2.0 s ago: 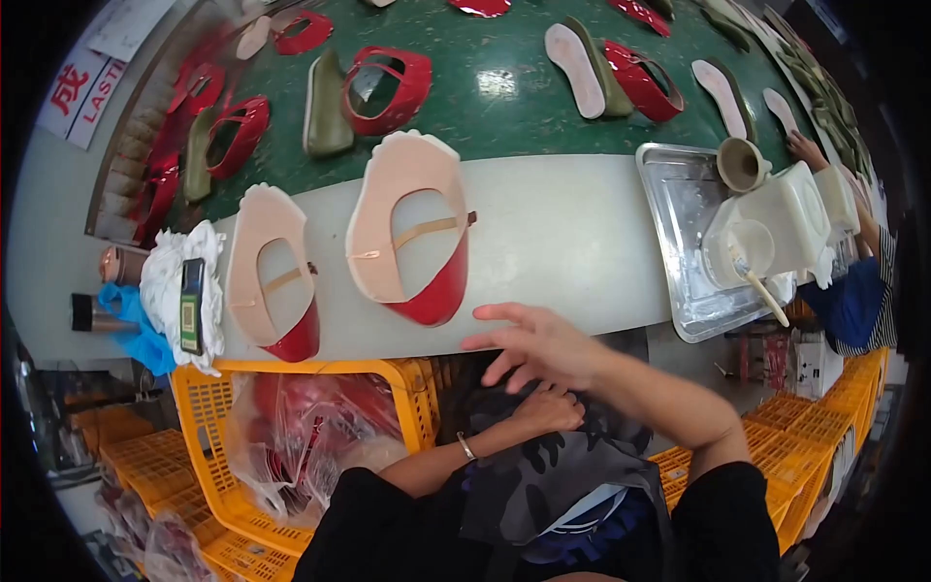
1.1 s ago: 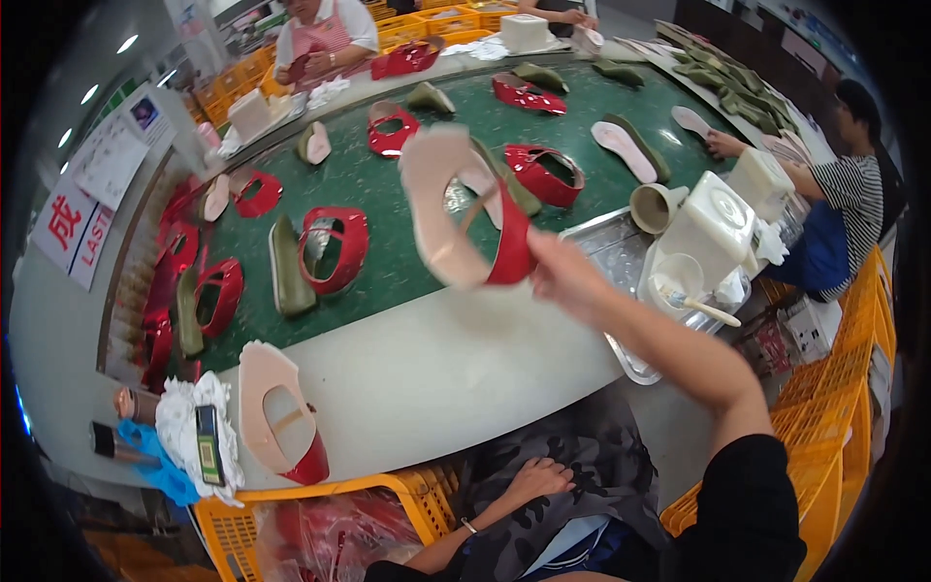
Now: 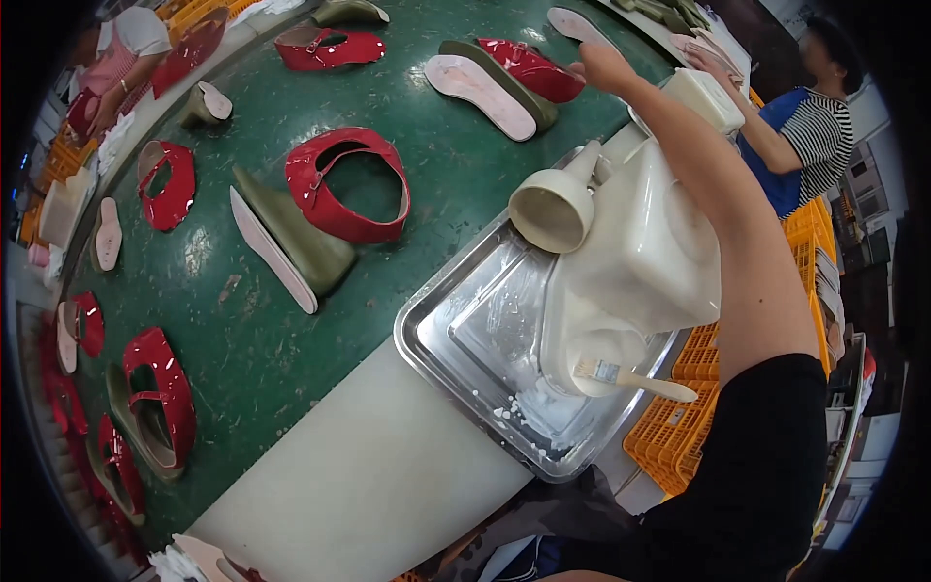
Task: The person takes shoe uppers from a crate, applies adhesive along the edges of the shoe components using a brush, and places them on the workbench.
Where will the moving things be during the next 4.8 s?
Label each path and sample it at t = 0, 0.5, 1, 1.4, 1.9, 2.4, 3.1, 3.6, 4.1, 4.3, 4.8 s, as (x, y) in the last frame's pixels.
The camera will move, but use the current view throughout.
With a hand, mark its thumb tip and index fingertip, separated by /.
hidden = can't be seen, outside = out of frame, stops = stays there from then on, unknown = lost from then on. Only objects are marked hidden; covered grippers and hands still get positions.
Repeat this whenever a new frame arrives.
red shoe upper with beige lining: (532, 70) (523, 89) stops
red shoe upper with beige lining: (211, 562) (211, 562) (211, 562) (211, 562) (232, 572) (231, 575) (226, 570) (275, 575) (295, 564) stops
left hand: (506, 495)/(506, 481) (511, 510)/(504, 508) (531, 510)/(523, 507) (530, 546)/(536, 524) (528, 517)/(529, 503) (525, 528)/(522, 518) (528, 526)/(530, 521) (509, 513)/(510, 509) (512, 530)/(512, 524) (523, 529)/(522, 522) (525, 519)/(521, 507)
right hand: (572, 66)/(582, 61) (477, 310)/(460, 303) outside outside outside (280, 551)/(273, 542) outside outside (424, 561)/(425, 550) (460, 548)/(472, 537) outside

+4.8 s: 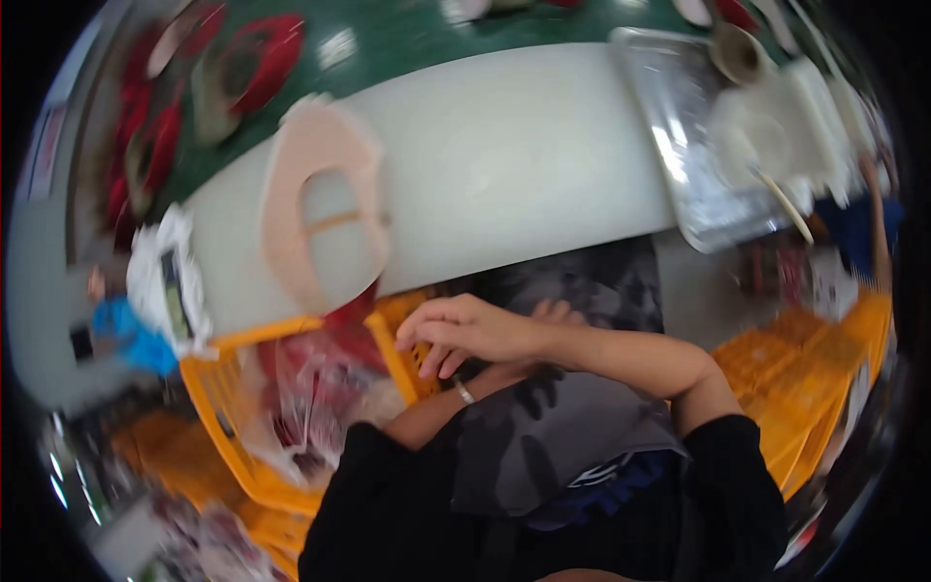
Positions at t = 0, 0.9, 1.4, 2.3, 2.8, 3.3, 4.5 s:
red shoe upper with beige lining: (327, 214) (366, 171) outside (795, 20) (783, 34) stops
left hand: (572, 348)/(574, 333) (591, 333)/(597, 318) (590, 292)/(604, 276) (596, 261)/(605, 223) (616, 245)/(631, 204) (638, 238)/(659, 190) (371, 406)/(362, 405)
right hand: (419, 333)/(405, 342) (476, 169)/(444, 196) unknown

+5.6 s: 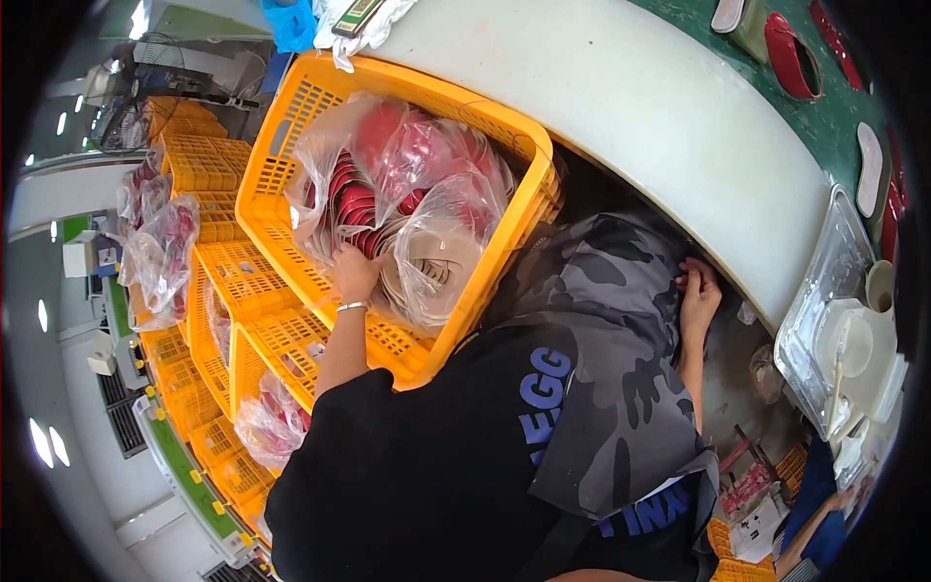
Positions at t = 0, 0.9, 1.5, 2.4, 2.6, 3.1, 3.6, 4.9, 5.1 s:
stack of red shoe uppers: (354, 207) (358, 208) (358, 213) outside (619, 94) (637, 146) (640, 146) (583, 44) (548, 21)
red shoe upper with beige lining: hidden hidden hidden hidden hidden hidden hidden (603, 31) (663, 56)
right hand: (695, 266)/(689, 258) (694, 266)/(686, 258) (688, 261)/(681, 254) (690, 269)/(683, 262) (697, 258)/(688, 246) (717, 283)/(734, 214) (762, 210)/(742, 181) (705, 76)/(708, 91) (767, 127)/(757, 127)

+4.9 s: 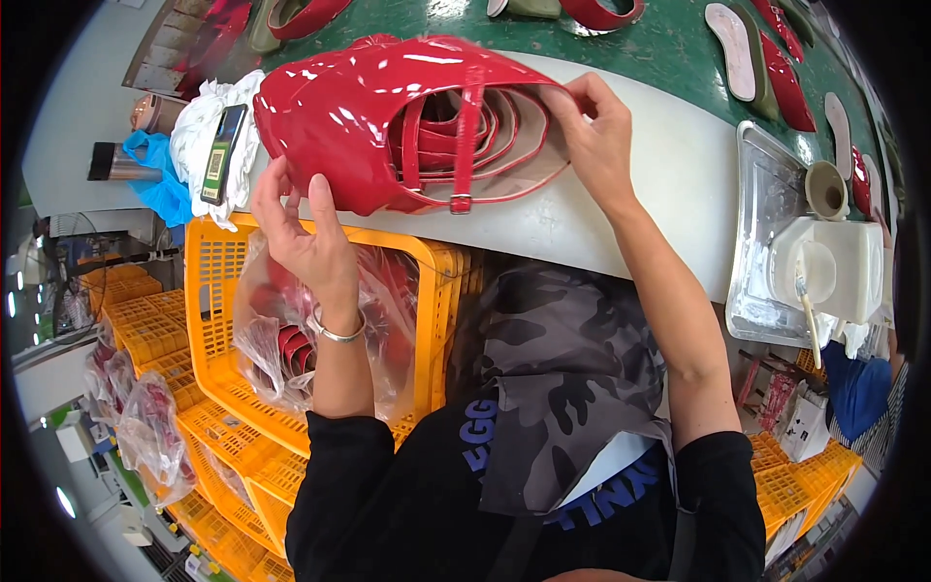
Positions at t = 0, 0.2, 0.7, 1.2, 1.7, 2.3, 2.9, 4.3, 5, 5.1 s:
stack of red shoe uppers: (407, 128) (360, 129) (395, 115) stops
red shoe upper with beige lining: (415, 113) (494, 95) (703, 285) (695, 283) (696, 343) (739, 330) (746, 329) (754, 304) (772, 298) (772, 297)
wooden-handled glue brush: (807, 313) (807, 313) (807, 313) (807, 313) (832, 328) (854, 331) (858, 327) (859, 353) (848, 360) (855, 360)
left hand: (317, 177)/(293, 159) (326, 184)/(304, 161) (641, 276)/(661, 224) (689, 217)/(725, 253) (707, 302)/(718, 321) (759, 308)/(752, 327) (763, 321)/(754, 332) (771, 266)/(771, 269) (782, 261)/(785, 262) (784, 261)/(783, 263)
right hand: (546, 94)/(557, 106) (635, 113)/(625, 117) (647, 329)/(617, 350) (724, 353)/(712, 339) (834, 337)/(832, 321) (844, 354)/(846, 336) (865, 351)/(860, 334) (870, 360)/(867, 340) (846, 382)/(847, 359) (859, 391)/(861, 367)

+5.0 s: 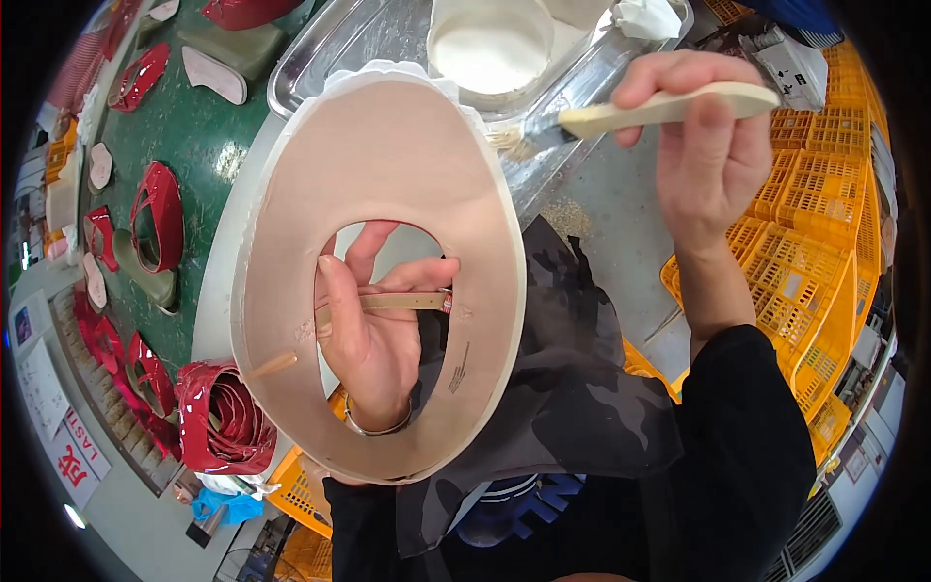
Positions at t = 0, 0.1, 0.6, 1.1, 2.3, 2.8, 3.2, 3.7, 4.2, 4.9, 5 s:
red shoe upper with beige lining: (380, 276) (383, 272) (384, 248) (376, 211) (288, 104) (390, 109) (634, 38) (631, 46) (526, 19) (272, 181) (273, 185)
wooden-handled glue brush: (633, 115) (659, 75) (629, 77) (620, 30) (592, 79) (624, 131) (699, 96) (719, 122) (637, 105) outside outside
left hand: (310, 268)/(350, 206) (308, 267)/(358, 203) (285, 270)/(341, 191) (281, 279)/(319, 169) (310, 222)/(238, 117) (460, 218)/(298, 80) (492, 244)/(331, 233) (493, 235)/(351, 232) (452, 235)/(292, 132) (249, 183)/(231, 157) (253, 191)/(234, 168)
right hand: (727, 111)/(669, 63) (787, 89)/(725, 27) (697, 17)/(674, 14) outside (561, 95)/(563, 26) (606, 136)/(606, 93) (729, 53)/(697, 29) (752, 99)/(726, 70) (637, 95)/(640, 65) outside unknown

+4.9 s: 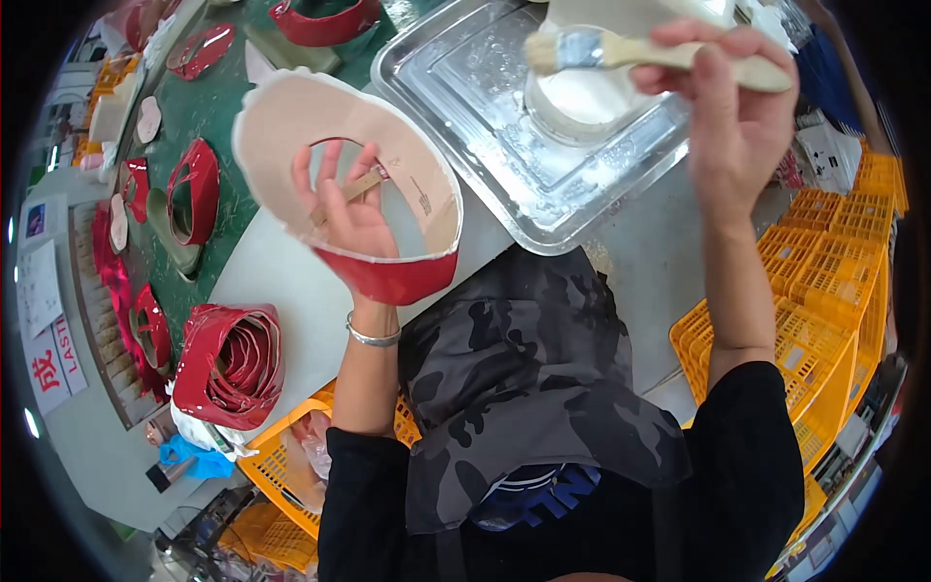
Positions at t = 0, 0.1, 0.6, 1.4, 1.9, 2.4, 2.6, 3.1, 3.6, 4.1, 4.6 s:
red shoe upper with beige lining: (352, 186) (348, 188) (339, 218) (342, 197) stops
red shoe upper with beige lining: hidden hidden (217, 359) (220, 353) (227, 423) (425, 313) (473, 303) (528, 292) (514, 282) (494, 270) (518, 230)
wooden-handled glue brush: (655, 55) (659, 4) outside outside (648, 79) (660, 91) (671, 89) (697, 111) (721, 140) (735, 137) (772, 176)
left hand: (325, 180)/(308, 148) (323, 186)/(306, 158) (308, 278)/(296, 257) (242, 380)/(230, 378) (200, 443)/(176, 410) (378, 263)/(446, 233) (476, 245)/(518, 238) (555, 235)/(587, 258) (535, 226)/(567, 242) (489, 211)/(527, 204) (469, 199)/(516, 158)
right hand: (718, 61)/(720, 35) (740, 13)/outside outside outside (668, 85)/(659, 58) (692, 78)/(673, 62) (740, 59)/(718, 48) (724, 112)/(721, 81) (759, 127)/(738, 102) (760, 131)/(748, 108) (815, 196)/(809, 168)

